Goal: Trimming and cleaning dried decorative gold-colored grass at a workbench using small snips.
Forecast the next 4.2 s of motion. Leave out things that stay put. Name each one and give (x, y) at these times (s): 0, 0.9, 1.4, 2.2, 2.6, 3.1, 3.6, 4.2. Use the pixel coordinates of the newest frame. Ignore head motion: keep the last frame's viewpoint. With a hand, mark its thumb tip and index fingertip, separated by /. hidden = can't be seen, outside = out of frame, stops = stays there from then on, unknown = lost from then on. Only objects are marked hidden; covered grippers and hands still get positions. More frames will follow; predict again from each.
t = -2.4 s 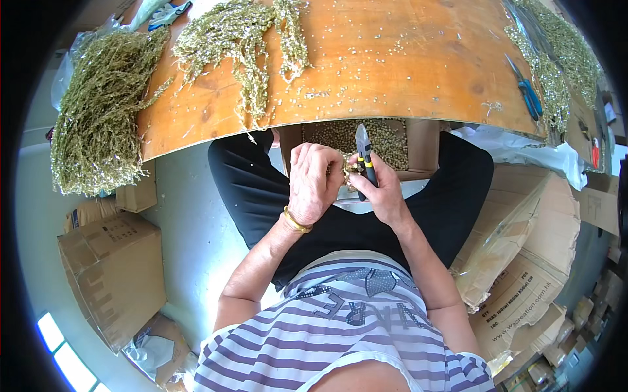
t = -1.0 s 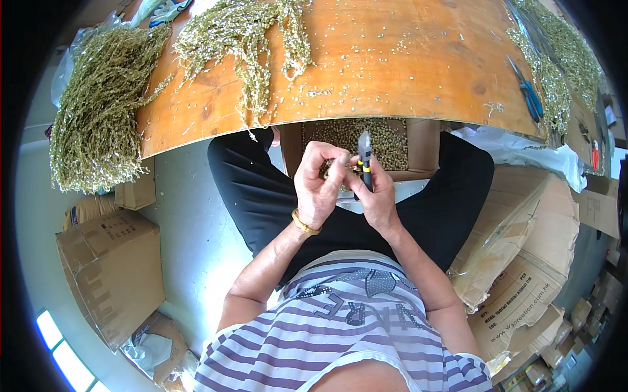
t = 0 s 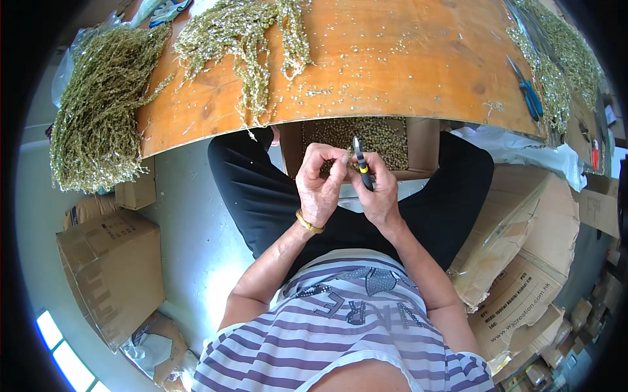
black and yellow snips: (362, 166) (375, 151) (373, 152) (377, 153) (376, 152) (374, 151) (379, 150) (388, 150)
left hand: (344, 159)/(343, 160) (338, 157)/(343, 150) (334, 150)/(332, 149) (343, 166)/(347, 155) (345, 170)/(348, 161) (338, 159)/(338, 157) (341, 173)/(343, 165) (346, 175)/(343, 174)
right hand: (350, 170)/(355, 160) (373, 157)/(355, 155) (369, 158)/(353, 151) (372, 160)/(357, 152) (373, 159)/(357, 155) (370, 157)/(353, 153) (376, 155)/(358, 148) (384, 155)/(369, 148)

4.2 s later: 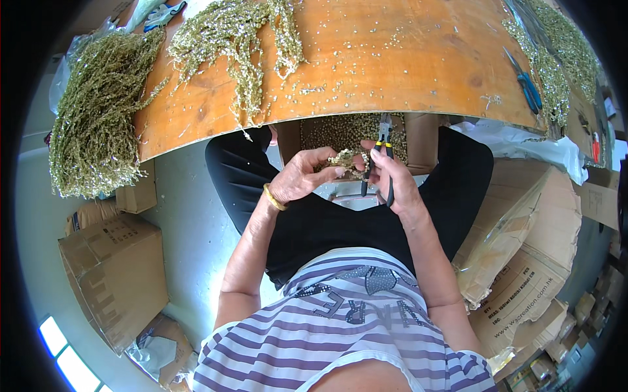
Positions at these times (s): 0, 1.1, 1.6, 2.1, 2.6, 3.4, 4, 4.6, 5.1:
black and yellow snips: (383, 146) (426, 153) (458, 154) (443, 156) (437, 150) (395, 150) (382, 152) (339, 141) (394, 121)
gold glitter grass sprig: (346, 162) (352, 155) (336, 162) (356, 157) (366, 150) (354, 159) (344, 152) (345, 167) (345, 141)
left hand: (341, 172)/(338, 172) (275, 128)/(287, 135) (206, 150)/(221, 161) (315, 136)/(327, 144) (327, 139)/(339, 126) (354, 157)/(359, 162) (348, 157)/(346, 151) (349, 181)/(358, 180) (299, 157)/(341, 120)
right hand: (379, 151)/(364, 144) (419, 154)/(414, 142) (452, 153)/(453, 142) (432, 157)/(428, 146) (426, 153)/(418, 141) (389, 157)/(375, 149) (379, 160)/(362, 155) (335, 161)/(337, 141) (388, 137)/(392, 121)

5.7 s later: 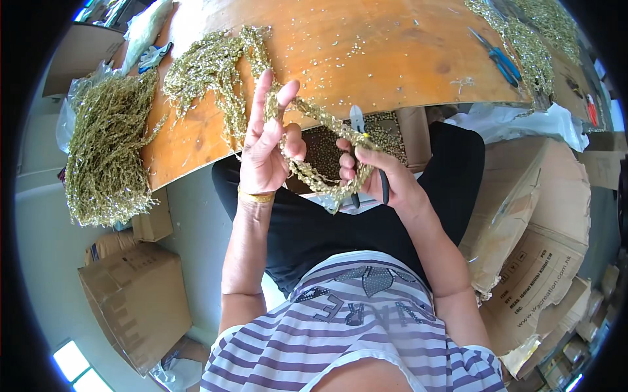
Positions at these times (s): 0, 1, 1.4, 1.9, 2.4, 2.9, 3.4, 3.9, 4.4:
black and yellow snips: (362, 139) (412, 103) (401, 110) (405, 114) (418, 114) (407, 123) (412, 120) (412, 136) (393, 138)
gold glitter grass sprig: (319, 147) (342, 101) (354, 104) (354, 113) (358, 116) (366, 117) (361, 116) (358, 124) (346, 126)
left hand: (268, 119)/(270, 77) (273, 92)/(281, 75) (342, 140)/(345, 131) (325, 122)/(332, 123) (299, 112)/(312, 101) (351, 158)/(353, 152) (343, 141)/(342, 136) (338, 143)/(337, 136) (347, 150)/(346, 146)
right hand: (361, 149)/(341, 144) (397, 107)/(392, 100) (390, 107)/(380, 97) (393, 118)/(388, 113) (411, 116)/(399, 108) (399, 126)/(389, 117) (396, 128)/(388, 114) (386, 140)/(396, 128) (364, 152)/(377, 130)

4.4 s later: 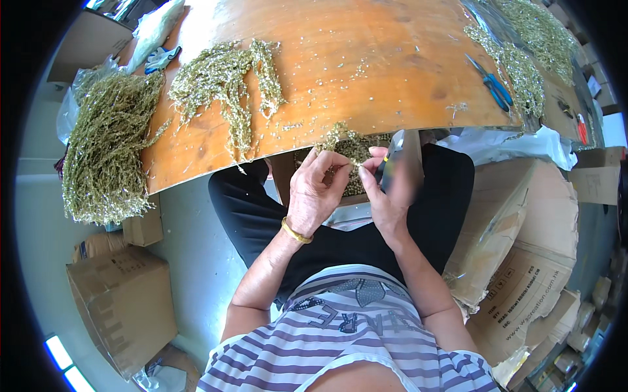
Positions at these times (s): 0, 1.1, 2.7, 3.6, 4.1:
black and yellow snips: (390, 160) (387, 159) (364, 195) (370, 197) (371, 199)
gold glitter grass sprig: (345, 147) (345, 152) (338, 157) stops
right hand: (361, 172)/(375, 152) (365, 176)/(368, 153) (364, 216)/(354, 192) (369, 215)/(357, 198) (368, 215)/(358, 196)

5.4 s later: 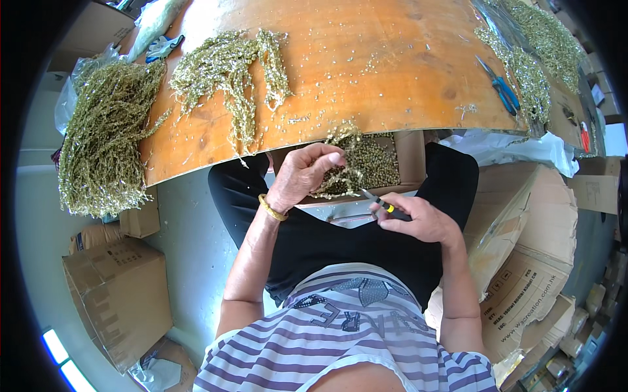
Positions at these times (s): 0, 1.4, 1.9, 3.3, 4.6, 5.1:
black and yellow snips: (387, 206) (389, 153) (411, 144) (417, 171) (362, 189) (393, 229)
gold glitter grass sprig: (341, 162) (346, 174) (356, 164) (378, 16) stops
gold glitter grass sprig: (274, 68) (274, 68) (274, 68) (274, 57) (350, 181) (333, 175)
left hand: (337, 158)/(343, 155) (308, 158)/(325, 157) (322, 167)/(326, 168) (273, 80)/(283, 68) (342, 148)/(356, 145) (334, 162)/(346, 160)
right hand: (386, 217)/(379, 201) (395, 175)/(371, 164) (411, 166)/(394, 155) (414, 172)/(400, 168) (347, 205)/(353, 187) (392, 244)/(372, 232)

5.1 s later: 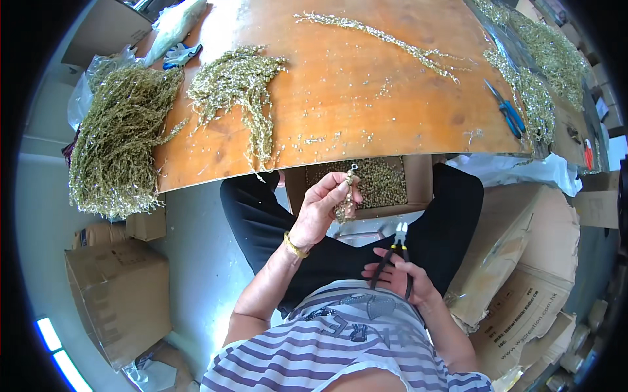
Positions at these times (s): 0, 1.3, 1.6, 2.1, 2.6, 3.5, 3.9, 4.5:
black and yellow snips: (398, 248) (381, 214) (384, 216) (366, 198) (368, 191) (369, 186) (379, 190) (367, 207)
gold glitter grass sprig: (344, 196) (357, 204) (357, 211) (340, 201) (341, 194) (349, 202) (351, 202) (345, 199)
left hand: (344, 183)/(356, 181) (355, 199)/(361, 201) (358, 207)/(363, 209) (347, 191)/(348, 194) (341, 192)/(341, 188) (348, 196)/(346, 188) (348, 192)/(350, 187) (351, 198)/(347, 189)
right hand: (396, 262)/(377, 250) (380, 229)/(388, 205) (388, 226)/(394, 208) (370, 208)/(377, 203) (357, 202)/(362, 201) (353, 196)/(358, 184) (361, 200)/(367, 188) (365, 216)/(372, 203)

